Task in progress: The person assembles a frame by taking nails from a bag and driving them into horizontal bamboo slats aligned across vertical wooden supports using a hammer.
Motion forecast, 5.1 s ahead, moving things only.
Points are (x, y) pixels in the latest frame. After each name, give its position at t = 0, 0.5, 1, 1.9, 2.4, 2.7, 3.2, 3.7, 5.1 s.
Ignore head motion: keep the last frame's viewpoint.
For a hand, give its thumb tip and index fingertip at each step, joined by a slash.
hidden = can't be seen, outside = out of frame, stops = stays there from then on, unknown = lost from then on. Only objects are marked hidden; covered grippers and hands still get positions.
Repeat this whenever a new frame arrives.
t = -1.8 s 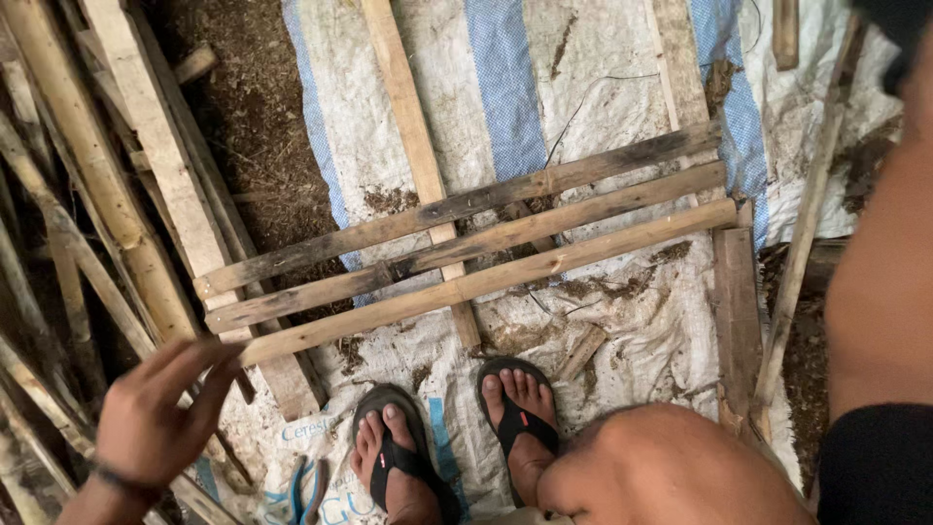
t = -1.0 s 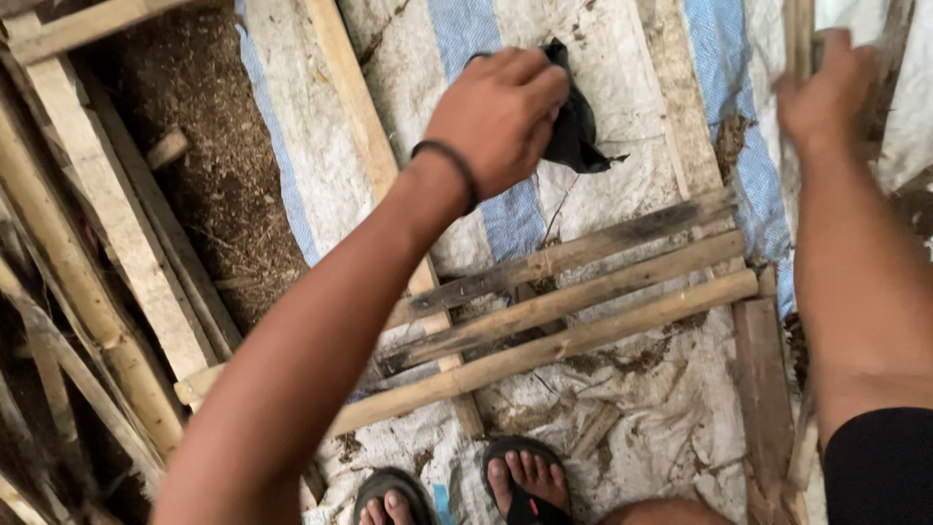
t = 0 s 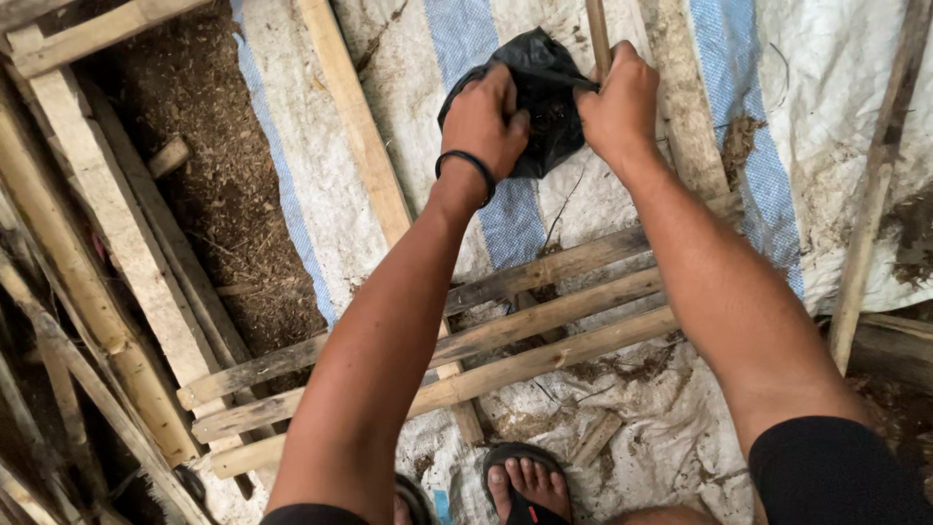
wooden-handled hatchet hammer: (598, 32) (618, 43) (652, 105) (471, 350) (447, 351) (416, 362) (442, 379) (407, 368) (502, 329)
small metal nail: hidden hidden (491, 100) (385, 313) (392, 312) (396, 314) (405, 310) hidden (411, 301)
left hand: (513, 116)/(502, 100) (493, 99)/(496, 82) (489, 108)/(476, 85) (381, 313)/(375, 305) (389, 315)/(389, 309) (394, 319)/(372, 291) (397, 320)/(371, 293) (394, 324)/(366, 292) (387, 316)/(371, 307)
right hand: (581, 88)/(602, 77) (557, 95)/(596, 93) (598, 188)/(624, 185) (510, 399)/(507, 361) (490, 397)/(489, 354) (473, 406)/(453, 374) (484, 406)/(452, 405) (495, 399)/(449, 390) (526, 400)/(510, 367)

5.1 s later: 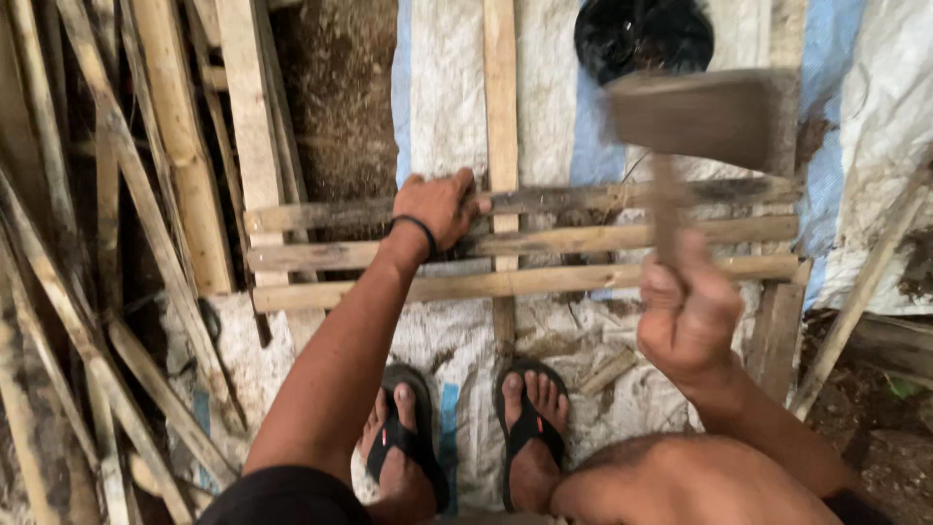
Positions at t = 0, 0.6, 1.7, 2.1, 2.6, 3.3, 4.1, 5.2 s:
wooden-handled hatchet hammer: (668, 182) (685, 159) hidden hidden hidden hidden (760, 74) (760, 74)
long loose bamboo slat: hidden hidden (88, 375) (87, 353) outside (59, 510) (185, 257) (785, 268)
left hand: (483, 204)/(464, 196) (483, 203)/(463, 190) outside/(123, 512) (147, 389)/(103, 382) (79, 411)/(38, 401) (108, 476)/(99, 466) outside (562, 87)/(520, 54)
right hand: (640, 275)/(650, 230) (670, 258)/(695, 222) unknown

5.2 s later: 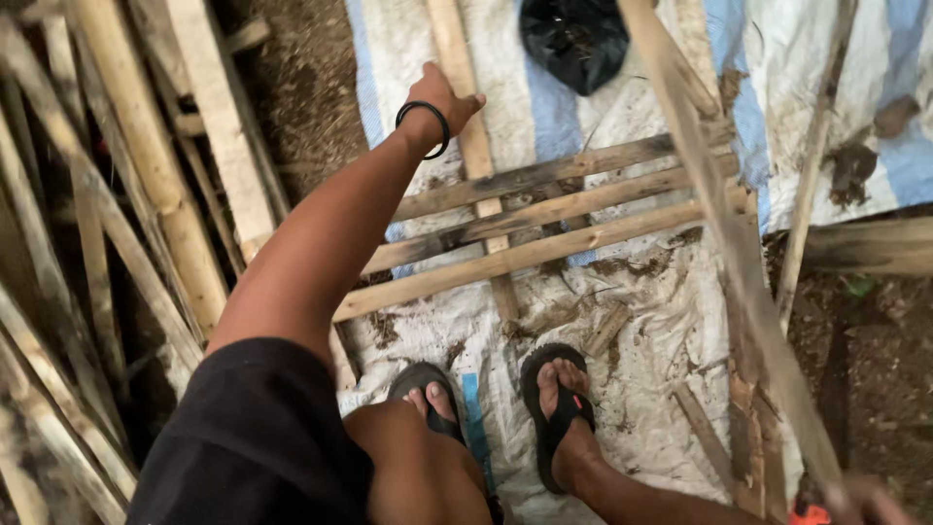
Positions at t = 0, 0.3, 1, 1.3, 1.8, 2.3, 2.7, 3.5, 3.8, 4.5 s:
long loose bamboo slat: (722, 226) (683, 376) (667, 416) (634, 377) (588, 276) (506, 163) hidden hidden hidden hidden
left hand: (481, 103)/(439, 83) (475, 96)/(446, 101) (478, 93)/(432, 77) (473, 89)/(430, 73) (485, 92)/(444, 79) (474, 83)/(434, 72) (466, 86)/(430, 72) (467, 89)/(428, 67) (464, 89)/(427, 65) (460, 95)/(426, 65)
right hand: (810, 474)/(813, 477) (736, 499)/(738, 504) (698, 495)/(696, 502) (691, 498)/(688, 505) (655, 424)/(651, 430) (556, 295)/(552, 284) (511, 264)/(507, 246) (505, 258)/(499, 240) (477, 289)/(496, 251) (475, 295)/(501, 259)

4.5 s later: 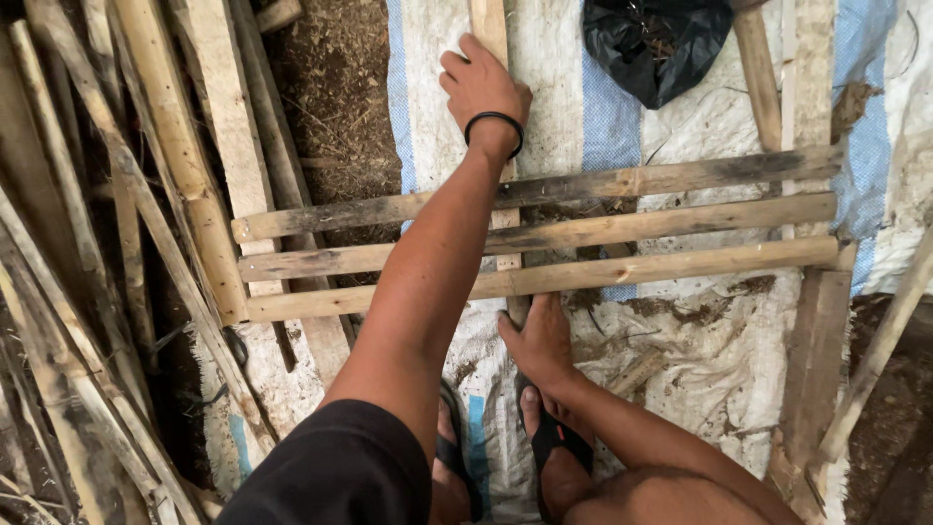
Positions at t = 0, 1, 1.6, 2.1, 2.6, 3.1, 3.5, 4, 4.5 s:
wooden-handled hatchet hammer: (755, 61) (755, 61) (755, 61) (749, 29) (775, 9) (840, 86) (606, 252) (566, 231) (540, 217)
left hand: (509, 87)/(471, 51) (517, 77)/(459, 35) (540, 118)/(522, 66) (536, 122)/(512, 67) (538, 115)/(518, 70) (531, 115)/(515, 71) (518, 119)/(512, 70) (469, 173)/(459, 177) (462, 175)/(459, 184)
right hand: (498, 318)/(533, 280) (498, 321)/(531, 278) (606, 338)/(609, 318) (728, 70)/(764, 44) (753, 27)/outside (817, 58)/(804, 40) (624, 293)/(594, 226) (583, 289)/(583, 237) (576, 278)/(562, 234)

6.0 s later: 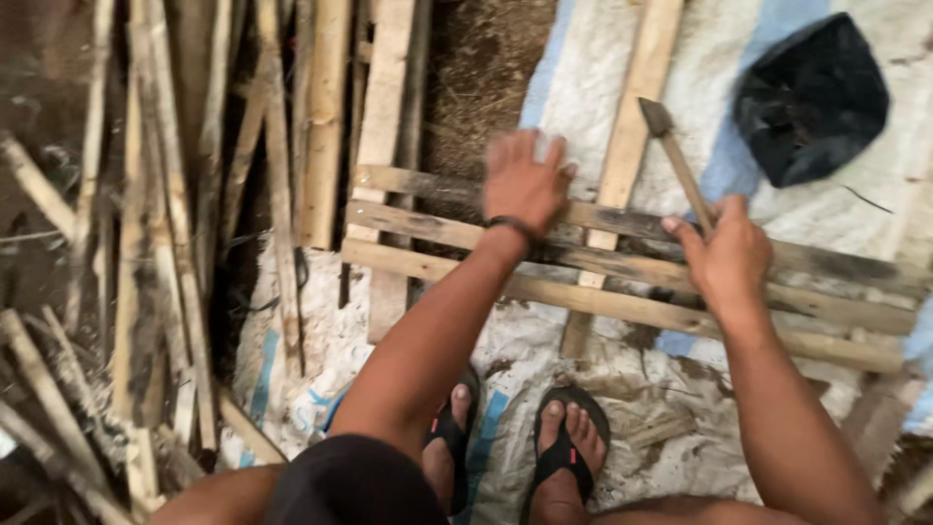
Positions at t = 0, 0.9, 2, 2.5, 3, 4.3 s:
wooden-handled hatchet hammer: (676, 160) (673, 162) (748, 164) (748, 164) (748, 164) (770, 194)
left hand: (568, 172)/(556, 150) (519, 211)/(461, 119) (531, 212)/(481, 121) (544, 209)/(490, 127) (538, 209)/(489, 130) (587, 159)/(571, 173)
right hand: (667, 222)/(713, 216) (667, 221)/(713, 218) (615, 265)/(637, 206) (565, 185)/(600, 153) (549, 186)/(585, 154) (752, 270)/(751, 233)

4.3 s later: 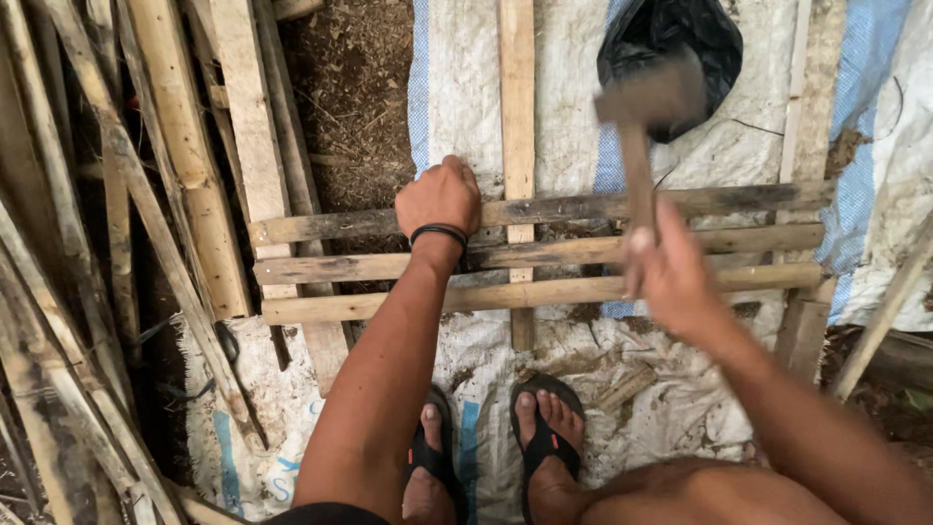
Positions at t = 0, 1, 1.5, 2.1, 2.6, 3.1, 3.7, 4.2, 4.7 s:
black plastic bag of nails: (674, 51) (674, 51) (674, 51) (674, 51) (674, 51) (662, 68) (670, 44) (671, 41) (684, 32)
wooden-handled hatchet hammer: (637, 160) (565, 240) (561, 242) (642, 212) (605, 166) (614, 135) stops
left hand: (464, 163)/(455, 179) (465, 168)/(459, 182) (467, 168)/(459, 181) (469, 160)/(461, 175) (469, 162)/(460, 176) (468, 158)/(457, 170) (505, 285)/(502, 262) (513, 303)/(498, 276) (435, 258)/(356, 192)
right hand: (638, 239)/(631, 201) (613, 280)/(614, 282) (604, 284)/(610, 287) (645, 272)/(651, 260) (636, 220)/(648, 208) (708, 78)/(703, 74) (673, 65)/(669, 42) (689, 64)/(683, 60) (686, 73)/(683, 63)

